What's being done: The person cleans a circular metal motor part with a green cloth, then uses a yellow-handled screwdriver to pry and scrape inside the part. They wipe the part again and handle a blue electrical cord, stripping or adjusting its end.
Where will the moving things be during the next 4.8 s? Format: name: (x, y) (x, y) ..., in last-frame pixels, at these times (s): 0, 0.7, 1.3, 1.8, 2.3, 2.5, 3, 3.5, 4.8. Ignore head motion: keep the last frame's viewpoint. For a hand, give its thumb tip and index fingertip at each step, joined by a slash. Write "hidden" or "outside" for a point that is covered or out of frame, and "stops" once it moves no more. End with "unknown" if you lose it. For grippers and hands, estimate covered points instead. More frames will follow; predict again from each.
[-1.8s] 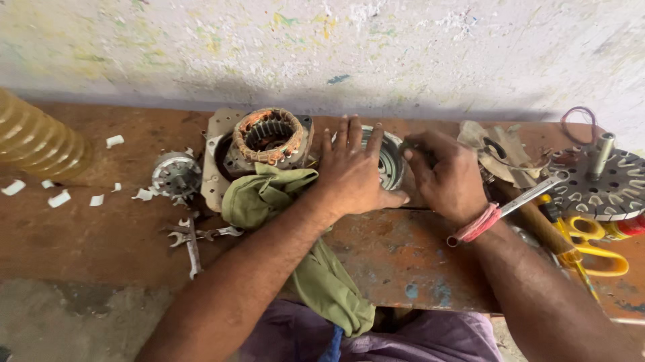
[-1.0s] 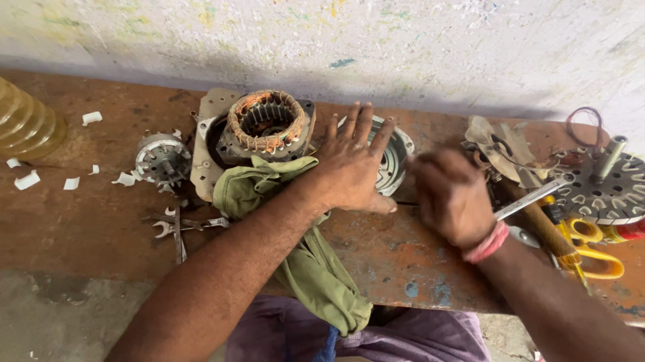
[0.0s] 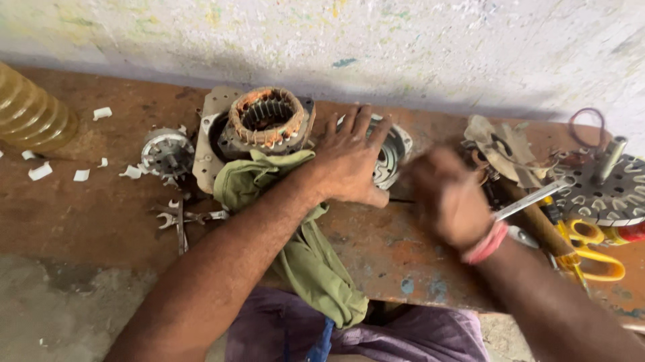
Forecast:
small strip of sandpaper: (408, 155) (405, 162) (404, 162) (394, 174) (382, 185) (404, 155) (400, 162) (437, 134) (390, 172)
left hand: (377, 205)/(383, 117) (376, 206)/(383, 118) (375, 207)/(384, 119) (373, 207)/(388, 117) (372, 210)/(386, 117) (372, 206)/(387, 119) (370, 206)/(384, 119) (401, 197)/(377, 114) (368, 205)/(378, 117)
right hand: (411, 184)/(400, 174) (414, 173)/(405, 159) (412, 173)/(400, 160) (409, 194)/(397, 174) (394, 205)/(387, 187) (412, 180)/(398, 156) (410, 177)/(392, 163) (452, 158)/(445, 145) (416, 178)/(392, 163)

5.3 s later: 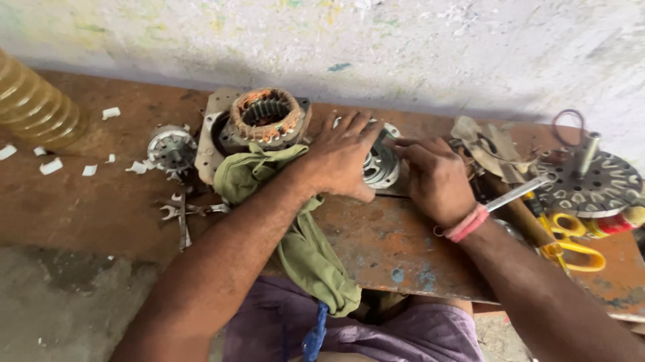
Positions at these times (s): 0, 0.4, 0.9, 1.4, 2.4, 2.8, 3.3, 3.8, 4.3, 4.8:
small strip of sandpaper: (391, 145) (390, 142) (388, 163) (387, 178) (404, 157) (388, 181) (401, 154) (407, 154) (393, 184) (398, 173)
left hand: (364, 202)/(377, 120) (361, 201)/(379, 120) (363, 203)/(383, 121) (368, 207)/(386, 124) (384, 211)/(388, 121) (374, 209)/(382, 125) (380, 212)/(381, 123) (381, 211)/(381, 120) (380, 215)/(385, 115) (379, 219)/(395, 118)
right hand: (412, 170)/(397, 155) (417, 162)/(399, 151) (412, 170)/(391, 161) (419, 185)/(392, 182) (435, 180)/(414, 158) (409, 193)/(391, 173) (422, 168)/(404, 162) (425, 170)/(408, 158) (411, 194)/(398, 183) (434, 199)/(415, 187)

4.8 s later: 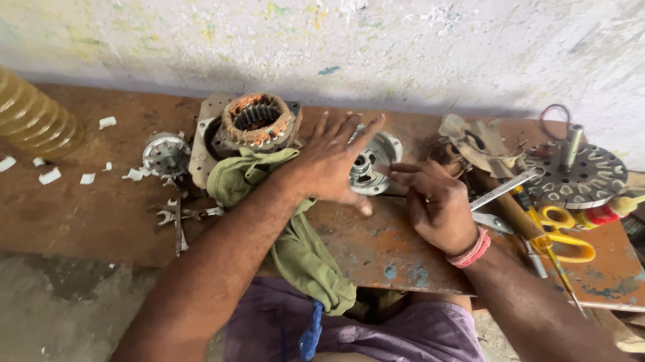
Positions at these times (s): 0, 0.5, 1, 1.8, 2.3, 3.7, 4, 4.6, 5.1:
small strip of sandpaper: (383, 170) (416, 142) (395, 158) (391, 166) (389, 155) (380, 187) (381, 177) (390, 184) (389, 152)
left hand: (368, 216)/(378, 117) (384, 213)/(385, 123) (372, 215)/(373, 124) (370, 221)/(374, 129) (367, 220)/(374, 129) (367, 218)/(373, 132) (368, 218)/(373, 130) (368, 217)/(371, 134) (367, 212)/(371, 133)
right hand: (419, 194)/(399, 183) (440, 166)/(431, 155) (417, 175)/(407, 162) (415, 180)/(392, 166) (409, 173)/(393, 157) (410, 213)/(387, 193) (399, 200)/(388, 183) (413, 198)/(391, 178) (413, 180)/(394, 160)

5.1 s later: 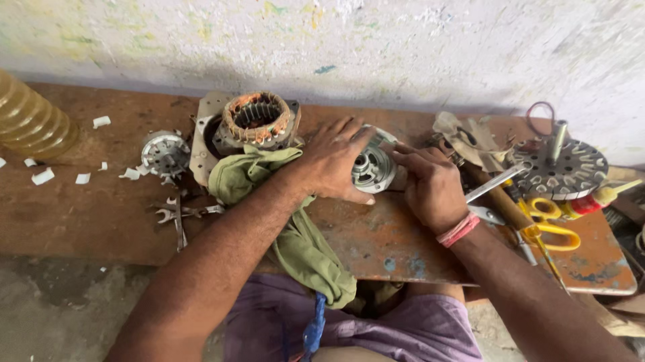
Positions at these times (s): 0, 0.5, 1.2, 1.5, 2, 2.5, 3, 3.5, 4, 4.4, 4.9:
round silver metal motor end cover: (369, 161) (370, 163) (371, 163) (372, 164) (370, 163) (379, 136) (387, 126) (388, 140) (360, 90) (367, 98) (364, 133)
green cloth: (293, 229) (293, 229) (293, 229) (293, 229) (293, 229) (293, 229) (293, 229) (293, 229) (293, 229) (302, 235) (374, 186)
small strip of sandpaper: (388, 148) (386, 151) (394, 160) (380, 180) (381, 183) (453, 202) stops
left hand: (367, 207)/(369, 130) (367, 209)/(370, 126) (368, 209)/(371, 126) (368, 208)/(370, 126) (367, 212)/(382, 122) (396, 193)/(396, 109) (401, 192)/(390, 100) (370, 150)/(379, 102) (314, 95)/(317, 82) (322, 98)/(322, 85) (341, 128)/(342, 108)
right hand: (412, 175)/(394, 156) (411, 170)/(392, 154) (410, 175)/(397, 159) (414, 210)/(393, 187) (411, 209)/(393, 192) (440, 194)/(447, 170) (411, 134)/(409, 124) (415, 150)/(408, 128) (402, 156)/(395, 155) (319, 195)/(317, 186) (512, 105)/(495, 113)

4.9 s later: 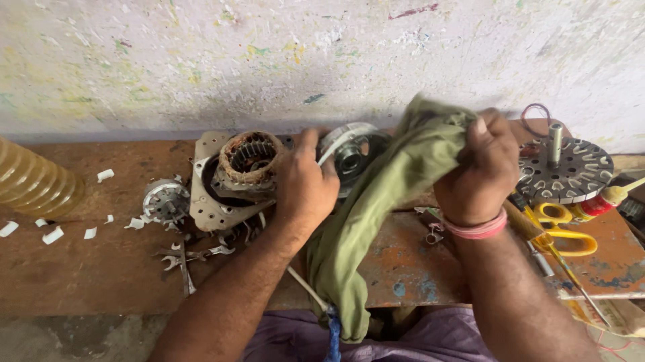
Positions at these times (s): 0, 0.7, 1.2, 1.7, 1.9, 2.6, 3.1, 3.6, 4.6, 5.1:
round silver metal motor end cover: (350, 159) (352, 154) (354, 158) (352, 153) (366, 161) (355, 164) (344, 166) (350, 161) (352, 160) (352, 167)
green cloth: (363, 211) (366, 230) (369, 233) (369, 231) (378, 233) (369, 243) (367, 243) (379, 231) (367, 249) (371, 241)
left hand: (327, 157)/(326, 138) (328, 136)/(327, 115) (338, 142)/(339, 116) (331, 136)/(320, 109) (348, 159)/(355, 119) (334, 159)/(361, 112) (319, 137)/(360, 129) (311, 151)/(347, 107) (330, 154)/(350, 112) (313, 151)/(363, 115)
right hand: (482, 123)/(467, 131) (397, 134)/(406, 123) (397, 139)/(403, 141) (394, 146)/(409, 128) (407, 136)/(414, 137) (370, 170)/(374, 144) (352, 177)/(346, 146) (409, 146)/(399, 152) (378, 182)/(362, 162) (388, 175)/(379, 167)

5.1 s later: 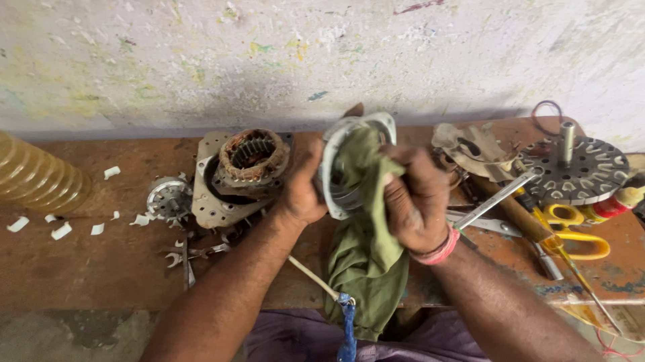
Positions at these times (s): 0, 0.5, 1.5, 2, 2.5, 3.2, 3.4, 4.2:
round silver metal motor end cover: (353, 164) (345, 155) (328, 140) (358, 134) (363, 163) (343, 177) (364, 161) (366, 161)
green cloth: (373, 239) (361, 247) (356, 239) (368, 230) (371, 231) (359, 218) (366, 231) (368, 228)
left hand: (313, 148)/(365, 111) (330, 144)/(348, 104) (277, 123)/(325, 121) (291, 126)/(325, 120) (319, 137)/(329, 166) (325, 144)/(331, 178) (331, 153)/(336, 183) (337, 154)/(340, 181)
right hand: (389, 173)/(381, 164) (365, 182)/(356, 159) (360, 188)/(348, 167) (400, 151)/(388, 161) (424, 131)/(408, 136) (366, 165)/(367, 146) (401, 132)/(380, 130) (401, 139)/(385, 135)

